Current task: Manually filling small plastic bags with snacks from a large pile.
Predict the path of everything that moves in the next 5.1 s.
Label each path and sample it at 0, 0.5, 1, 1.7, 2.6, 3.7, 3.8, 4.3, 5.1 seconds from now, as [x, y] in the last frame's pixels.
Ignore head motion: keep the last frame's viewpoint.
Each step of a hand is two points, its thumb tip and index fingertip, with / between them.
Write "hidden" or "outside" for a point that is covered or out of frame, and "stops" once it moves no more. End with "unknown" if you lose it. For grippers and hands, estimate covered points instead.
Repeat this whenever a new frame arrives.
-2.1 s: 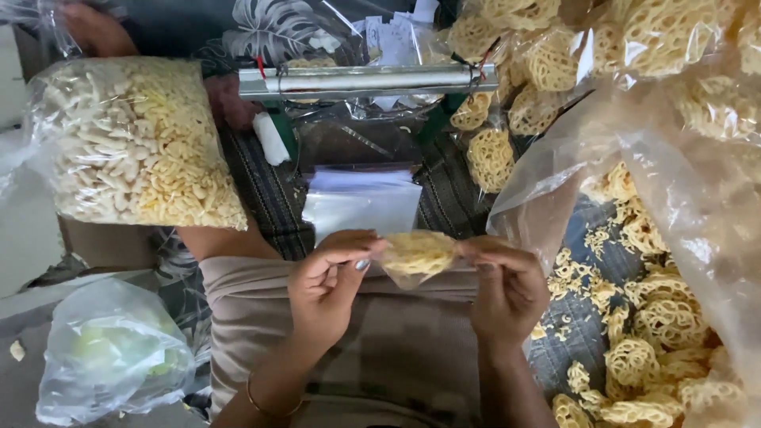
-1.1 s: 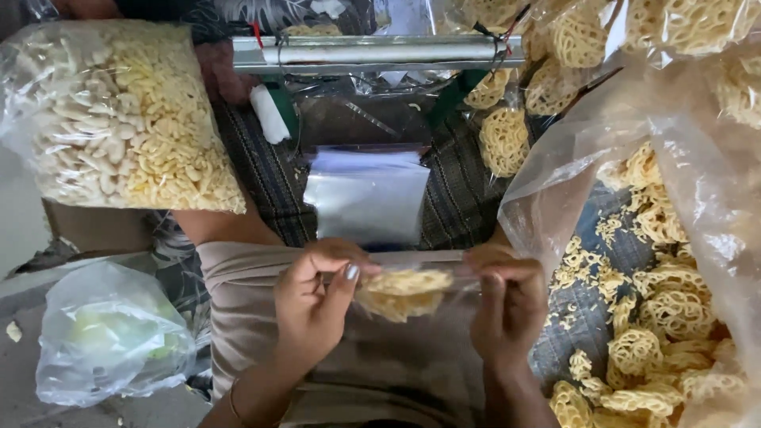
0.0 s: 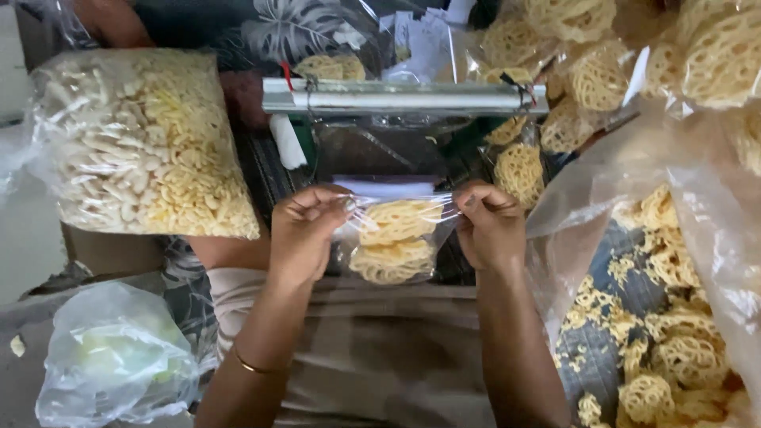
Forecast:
small clear bag with two lattice crackers: [395, 238] [387, 199] [385, 187] [391, 185] [391, 334] [491, 388] [498, 379] [521, 395] [534, 427]
left hand: [354, 210]/[350, 201] [328, 146]/[328, 147] [325, 129]/[326, 131] [335, 127]/[333, 130] [331, 294]/[324, 300] [461, 380]/[465, 362] [459, 389]/[463, 377] [479, 400]/[494, 381] outside
right hand: [463, 195]/[465, 204] [454, 144]/[454, 151] [445, 123]/[447, 132] [460, 132]/[458, 139] [516, 296]/[513, 292] [552, 356]/[549, 362] [553, 360]/[552, 366] [587, 375]/[586, 384] outside

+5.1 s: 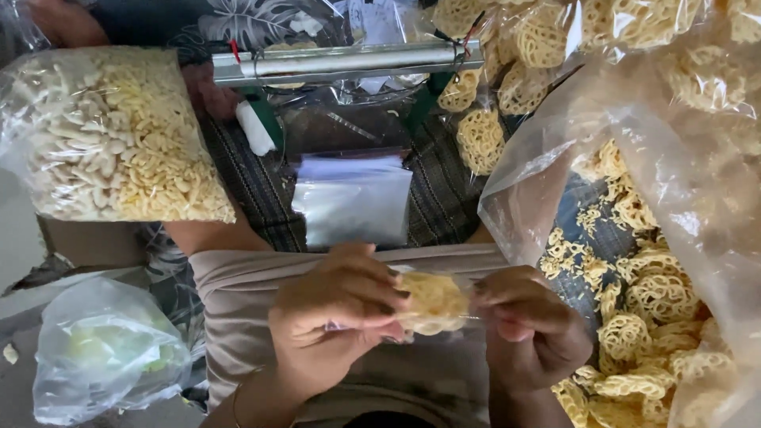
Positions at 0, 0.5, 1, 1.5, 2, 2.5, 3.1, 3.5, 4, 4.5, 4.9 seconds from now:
small clear bag with two lattice crackers: [432, 303] [417, 285] [414, 244] [399, 233] [357, 218] [335, 159] [327, 145] [330, 150] [317, 204] [349, 347] [413, 313]
left hand: [410, 339]/[384, 330] [385, 280]/[374, 282] [367, 271]/[380, 244] [340, 241]/[337, 228] [293, 165]/[296, 164] [276, 118]/[279, 119] [265, 98]/[270, 100] [266, 102]/[270, 102] [276, 176]/[271, 169] [328, 308]/[336, 300] [383, 323]/[373, 255]
right hand: [507, 317]/[509, 328] [485, 268]/[500, 275] [478, 243]/[467, 232] [464, 231]/[462, 234] [421, 157]/[420, 164] [381, 85]/[385, 104] [375, 74]/[377, 87] [377, 76]/[377, 87] [384, 156]/[399, 107] [423, 302]/[419, 295] [426, 359]/[481, 220]

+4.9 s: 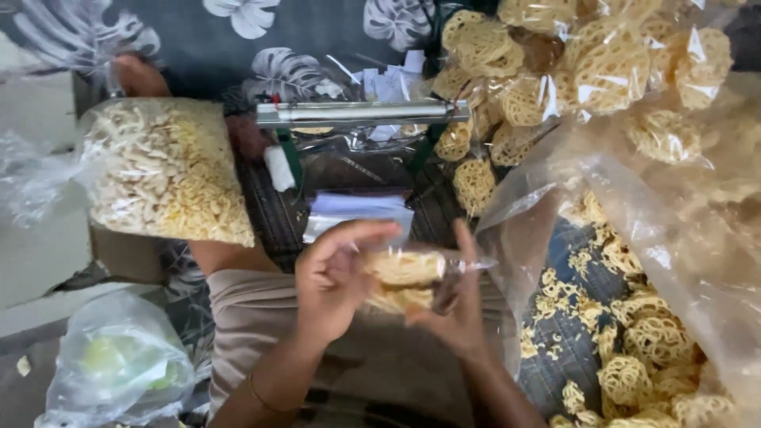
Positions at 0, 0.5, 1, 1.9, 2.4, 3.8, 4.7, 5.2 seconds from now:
small clear bag with two lattice crackers: [404, 281] [433, 262] hidden hidden hidden hidden hidden hidden
small clear plastic bag: hidden hidden [360, 231] [454, 310] [486, 354] [481, 371] [498, 356] [505, 362]
small round lattice cracker: hidden hidden hidden hidden [670, 368] [670, 368] [547, 305] [526, 343]
left hand: [380, 272]/[375, 226] [380, 243]/[359, 178] [364, 238]/[358, 244] [444, 276]/[450, 280] [474, 337]/[479, 336] [482, 342]/[493, 334] [505, 332]/[514, 335] [493, 349]/[504, 352]
right hand: [415, 326]/[464, 219] [477, 234]/[471, 196] [518, 222]/[508, 205] [474, 313]/[508, 271] [519, 368]/[533, 347] [501, 350]/[498, 347] [572, 329]/[574, 307] [562, 305]/[570, 304]

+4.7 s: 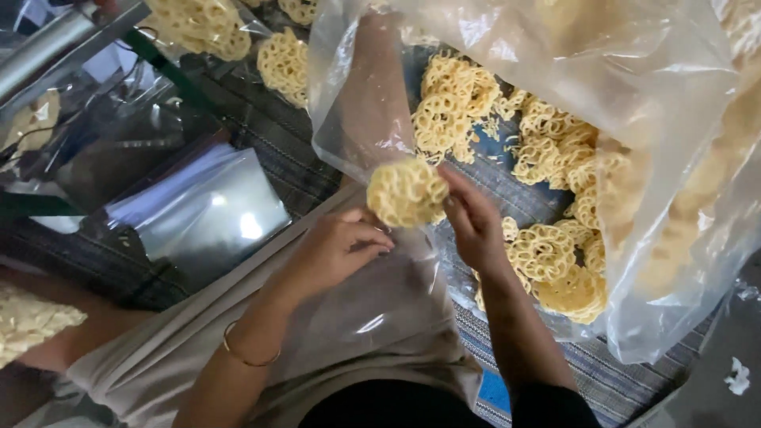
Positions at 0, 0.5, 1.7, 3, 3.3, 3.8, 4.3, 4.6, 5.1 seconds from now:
small clear plastic bag: [386, 285] [393, 290] [358, 191] [432, 162] [382, 208] [330, 289] [338, 294] [322, 290] [179, 324]
small round lattice cracker: [407, 194] [399, 261] [338, 175] hidden hidden [325, 322] hidden hidden hidden
round lattice cracker: hidden hidden [460, 168] [464, 113] [376, 173] [335, 261] [334, 315] [314, 306] [171, 315]
left hand: [381, 255]/[392, 250] [374, 286]/[386, 282] [372, 256]/[377, 241] [409, 158]/[411, 174] [383, 211]/[384, 213] [319, 326]/[296, 271] [342, 325]/[342, 284] [327, 328]/[294, 258] [171, 376]/[142, 387]
right hand: [448, 195]/[438, 171] [444, 156]/[453, 148] [489, 192]/[479, 169] [461, 149]/[524, 85] [398, 199]/[387, 143] [352, 244]/[326, 213] [334, 297]/[322, 286] [363, 271]/[347, 244] [261, 328]/[261, 329]

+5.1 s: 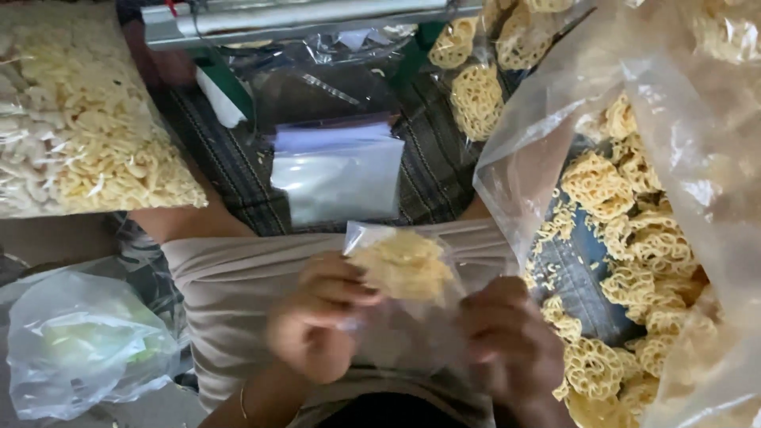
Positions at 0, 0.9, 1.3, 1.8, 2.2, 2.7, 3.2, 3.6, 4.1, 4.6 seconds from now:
small clear plastic bag: [404, 276] [337, 183] [297, 117] [297, 112] [298, 115] [291, 209] [412, 272] hidden hidden hidden
round lattice cracker: [402, 265] [334, 191] [299, 131] [299, 125] [300, 128] [287, 207] [417, 281] hidden hidden hidden
small clear plastic bag: hidden hidden hidden hidden hidden hidden hidden hidden [343, 207] [413, 238]
left hand: [372, 313]/[361, 311] [278, 162]/[279, 164] [211, 68]/[211, 70] [207, 60]/[212, 62] [207, 63]/[217, 67] [272, 235]/[273, 250] [420, 307]/[361, 215] [385, 229]/[376, 214] [354, 205]/[354, 207] [427, 289]/[413, 271]
right hand: [473, 322]/[474, 323] [404, 141]/[404, 150] [362, 48]/[365, 63] [360, 40]/[363, 52] [359, 45]/[361, 54] [353, 199]/[326, 198] [408, 296]/[454, 218] outside [484, 227]/[475, 208] [453, 235]/[467, 187]

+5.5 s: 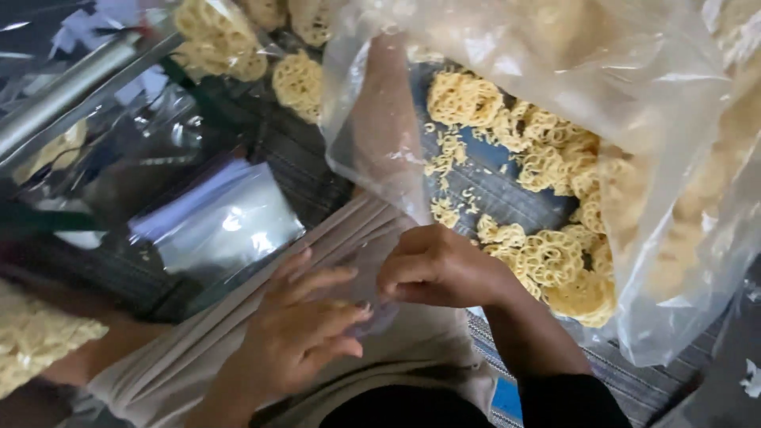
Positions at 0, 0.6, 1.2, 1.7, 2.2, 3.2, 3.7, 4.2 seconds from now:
small clear plastic bag: [366, 297] [372, 265] [363, 250] [372, 214] [373, 223] [261, 187] [273, 202] [273, 234]
round lattice cracker: [461, 97] [464, 86] [394, 207] [377, 176] [379, 196] [228, 180] [243, 198] [222, 248]
large round lattice cracker: hidden hidden hidden hidden hidden hidden [446, 122] [417, 93]
left hand: [363, 333]/[363, 294] [346, 244]/[348, 238] [374, 231]/[385, 225] [344, 253]/[354, 248] [334, 265]/[347, 255] [273, 206]/[248, 165] [277, 222]/[272, 210] [265, 246]/[265, 238]
right hand: [387, 289]/[388, 289] [469, 96]/[470, 75] [405, 212]/[368, 184] outside [481, 90]/[473, 61] [460, 85]/[433, 50] [484, 139]/[457, 105] [448, 112]/[460, 94]

